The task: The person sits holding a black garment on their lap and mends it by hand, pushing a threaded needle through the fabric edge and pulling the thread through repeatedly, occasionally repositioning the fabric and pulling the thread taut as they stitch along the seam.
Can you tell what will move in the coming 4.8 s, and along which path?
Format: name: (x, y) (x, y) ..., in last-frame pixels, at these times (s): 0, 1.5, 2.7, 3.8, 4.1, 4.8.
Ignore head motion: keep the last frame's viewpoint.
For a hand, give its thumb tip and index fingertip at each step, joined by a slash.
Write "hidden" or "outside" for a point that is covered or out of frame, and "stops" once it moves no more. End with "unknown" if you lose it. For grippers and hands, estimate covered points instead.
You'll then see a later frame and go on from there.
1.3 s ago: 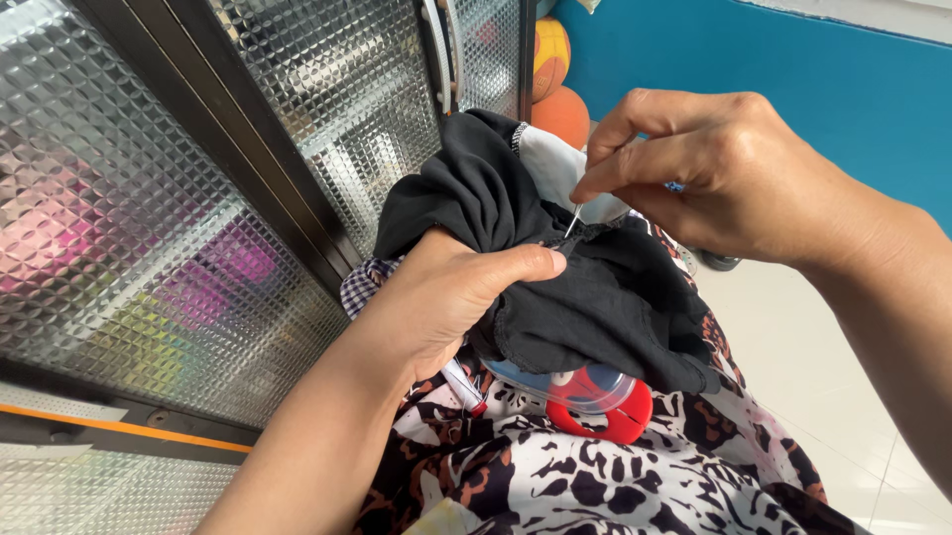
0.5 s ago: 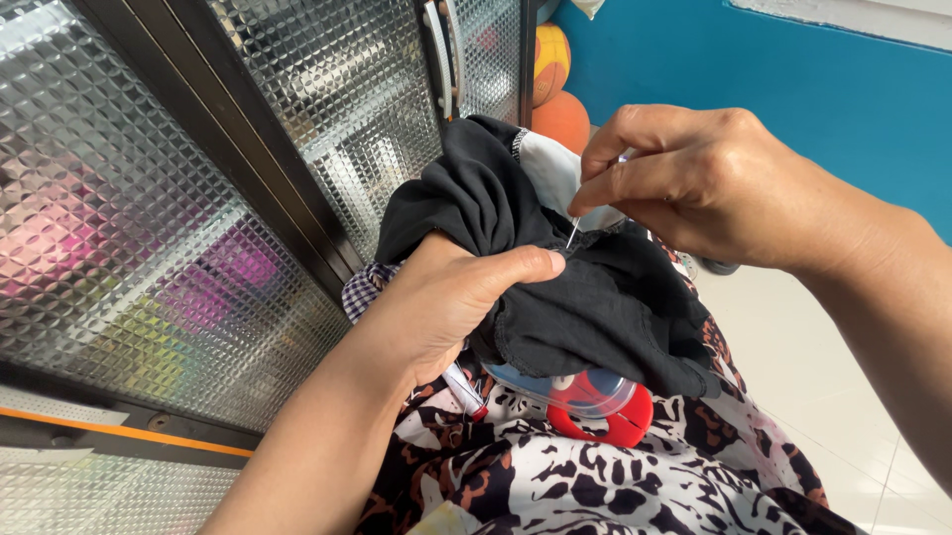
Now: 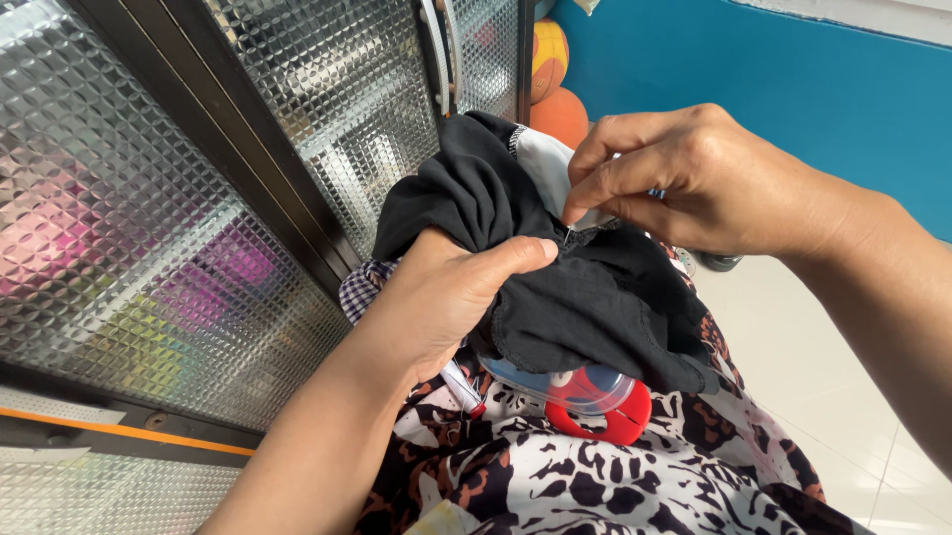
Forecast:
threaded sewing needle: (568, 232) (571, 228) (576, 234) (592, 248) (623, 228) (706, 175)
left hand: (547, 251)/(538, 188) (548, 248)/(549, 203) (527, 204)/(555, 198) (554, 219)/(569, 213) (565, 225)/(571, 216) (554, 213)/(554, 188)
right hand: (600, 215)/(574, 213) (586, 213)/(574, 217) (613, 186)/(592, 173) (605, 254)/(592, 230) (602, 240)/(605, 228) (745, 138)/(746, 138)

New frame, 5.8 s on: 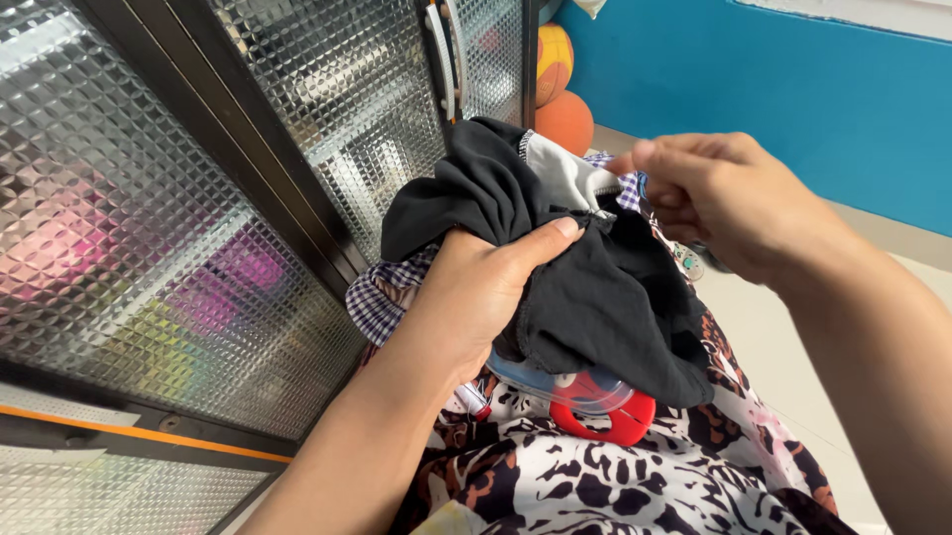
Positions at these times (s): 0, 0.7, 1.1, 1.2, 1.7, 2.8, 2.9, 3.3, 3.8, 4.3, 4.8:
left hand: (569, 226)/(564, 193) (564, 232)/(558, 205) (561, 229)/(561, 203) (561, 227)/(560, 196) (554, 228)/(557, 214) (571, 244)/(552, 211) (570, 244)/(549, 212) (572, 243)/(553, 204) (568, 249)/(546, 203) (564, 241)/(566, 225) (561, 241)/(569, 241)
right hand: (638, 144)/(613, 175) (623, 245)/(620, 235) (620, 224)/(662, 237) (639, 186)/(649, 206) (803, 66)/(772, 81) (724, 103)/(730, 127) (731, 99)/(733, 116) (726, 98)/(718, 120) (720, 215)/(667, 189) (626, 237)/(625, 227) (587, 259)/(611, 253)

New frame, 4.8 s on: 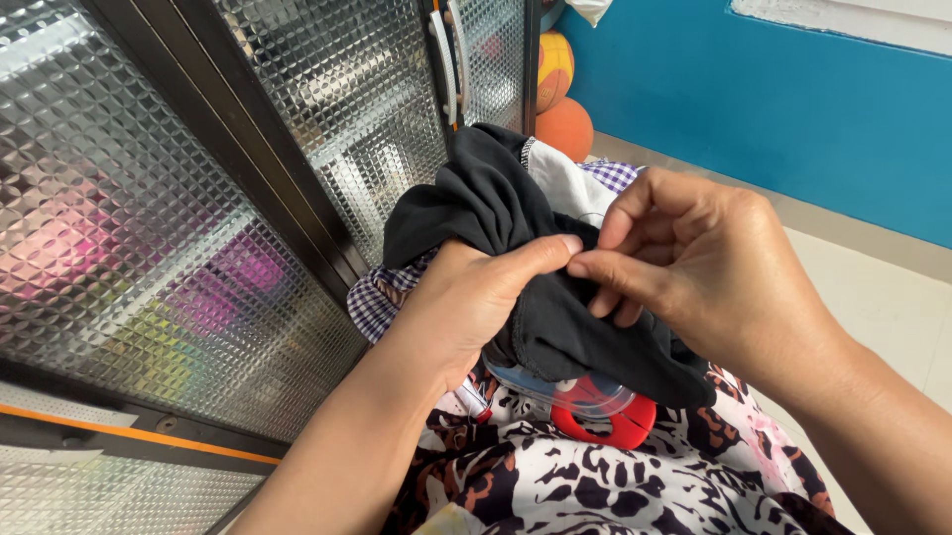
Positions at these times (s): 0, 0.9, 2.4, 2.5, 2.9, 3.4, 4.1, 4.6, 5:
left hand: (564, 244)/(572, 244) (581, 243)/(584, 246) (558, 231)/(550, 212) (554, 226)/(551, 211) (562, 230)/(565, 231) (559, 232)/(566, 237) (565, 234)/(566, 236) (567, 236)/(572, 241) (567, 237)/(572, 245)

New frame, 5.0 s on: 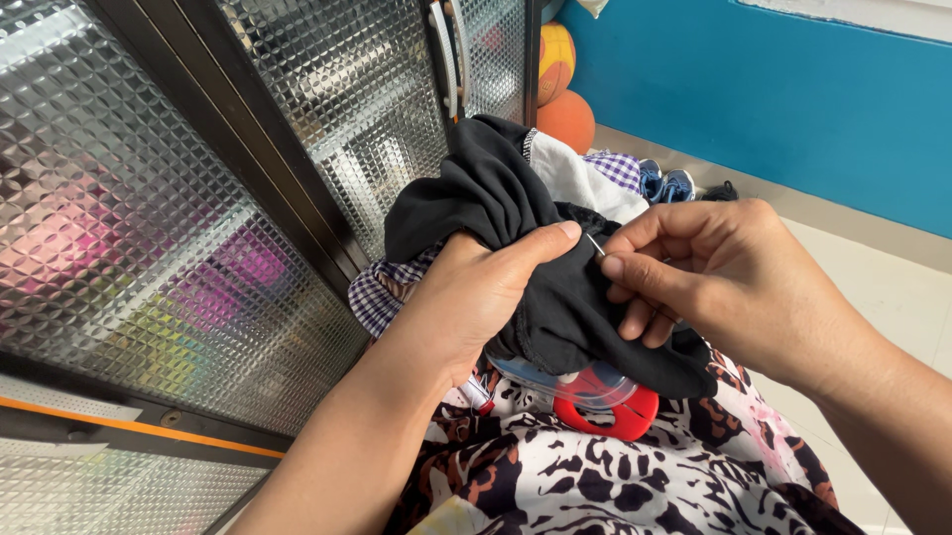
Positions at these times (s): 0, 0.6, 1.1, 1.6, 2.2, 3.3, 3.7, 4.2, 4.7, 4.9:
black garment: (561, 269) (558, 271) (554, 278) (560, 271) (560, 268) (557, 264) (556, 244) (559, 269) stops
threaded sewing needle: (597, 245) (579, 225) (625, 171) (677, 110) hidden (691, 75) (692, 69) (694, 62) (592, 197) (587, 202)
left hand: (567, 228)/(572, 236) (567, 234)/(575, 238) (568, 234)/(570, 228) (574, 229)/(566, 223) (574, 228)/(564, 225) (567, 213)/(551, 201) (574, 263)/(560, 231) (559, 237)/(538, 204) (561, 250)/(548, 191) (558, 242)/(548, 191)
right hand: (615, 264)/(610, 270) (613, 259)/(602, 256) (579, 214)/(575, 229) (668, 116)/(662, 138) (796, 75)/(793, 86) (673, 123)/(668, 116) (680, 121)/(673, 115) (669, 124)/(651, 109) (621, 190)/(609, 141) (619, 189)/(609, 118)

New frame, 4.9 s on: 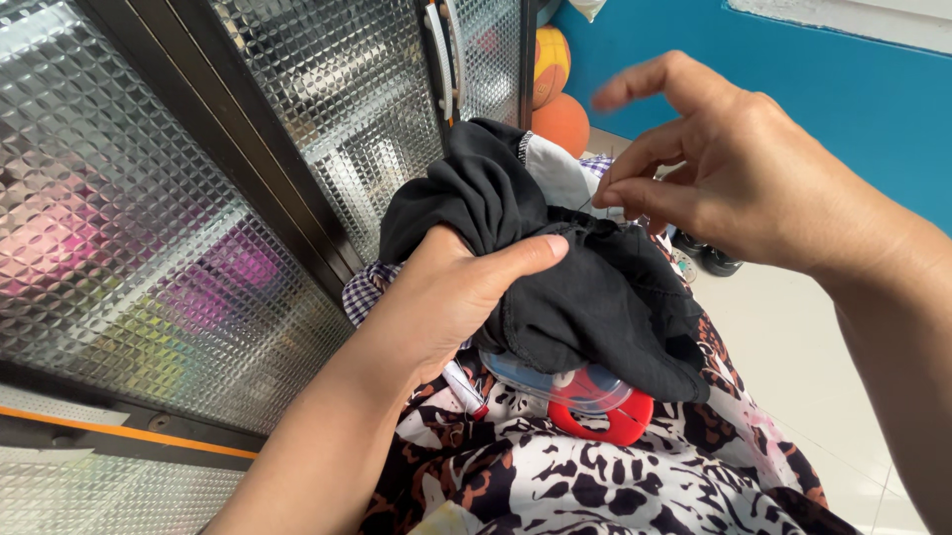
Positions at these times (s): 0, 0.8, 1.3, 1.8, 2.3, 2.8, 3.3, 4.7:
threaded sewing needle: (586, 205) (584, 217) (581, 220) stops
right hand: (619, 193)/(609, 122) (623, 194)/(600, 186) (618, 199)/(595, 187) (606, 208)/(589, 203) (595, 217)/(581, 216) stops

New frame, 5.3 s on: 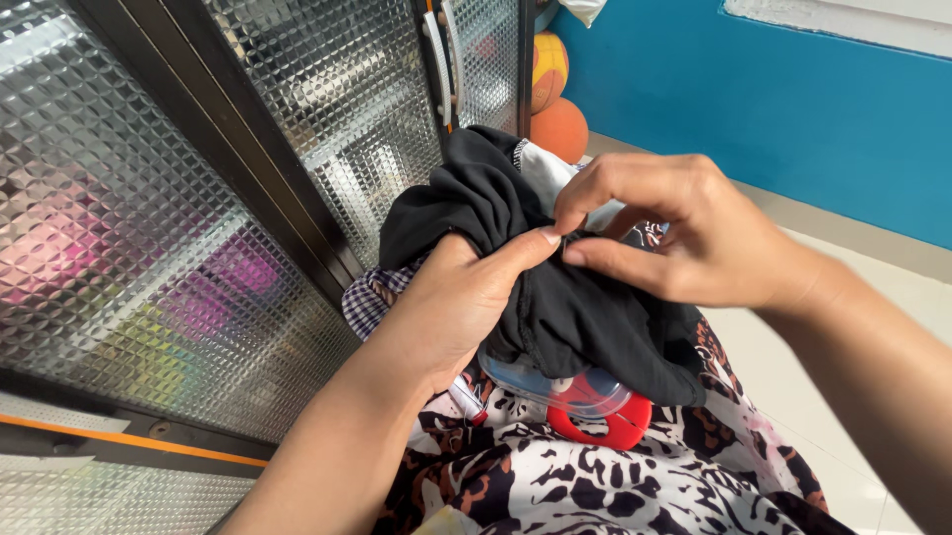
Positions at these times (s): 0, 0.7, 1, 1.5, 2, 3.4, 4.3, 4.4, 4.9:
threaded sewing needle: (564, 242) (750, 39) hidden hidden hidden (722, 133) (747, 112) (742, 120) (707, 127)
left hand: (547, 236)/(558, 224) (533, 218)/(539, 205) (535, 216)/(540, 202) (558, 231)/(568, 225) (559, 241)/(574, 238) (589, 231)/(617, 225) (585, 239)/(604, 235) (584, 242)/(601, 236) (565, 221)/(583, 218)
right hand: (581, 254)/(575, 230) (747, 94)/(737, 110) (727, 213)/(739, 217) (643, 225)/(618, 218) (625, 277)/(631, 258) (714, 179)/(719, 179) (736, 160)/(738, 160) (728, 161)/(730, 163) (717, 178)/(697, 176)

